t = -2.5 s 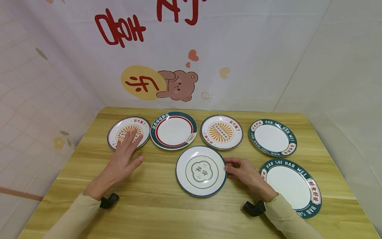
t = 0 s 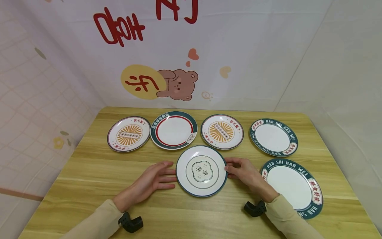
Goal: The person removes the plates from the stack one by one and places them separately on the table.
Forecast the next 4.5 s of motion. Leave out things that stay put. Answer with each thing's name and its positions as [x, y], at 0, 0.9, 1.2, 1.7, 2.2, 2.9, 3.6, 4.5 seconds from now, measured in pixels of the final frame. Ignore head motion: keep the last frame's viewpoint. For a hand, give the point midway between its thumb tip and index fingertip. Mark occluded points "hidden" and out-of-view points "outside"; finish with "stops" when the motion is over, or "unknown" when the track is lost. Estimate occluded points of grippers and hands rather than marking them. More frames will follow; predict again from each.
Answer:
white plate with green rim and flower emblem: [202, 171] [202, 171] [202, 171] [202, 171] [198, 173] [181, 175] [157, 177] [133, 181]
left hand: [170, 164] [178, 168] [178, 169] [178, 170] [174, 171] [156, 169] [132, 168] [111, 168]

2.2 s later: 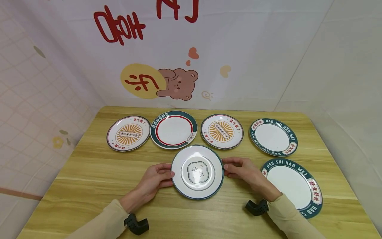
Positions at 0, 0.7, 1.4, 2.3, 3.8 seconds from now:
white plate with green rim and flower emblem: [198, 173] [181, 175] [156, 176] [132, 180] [122, 178]
left hand: [173, 171] [156, 168] [131, 167] [110, 167] [103, 167]

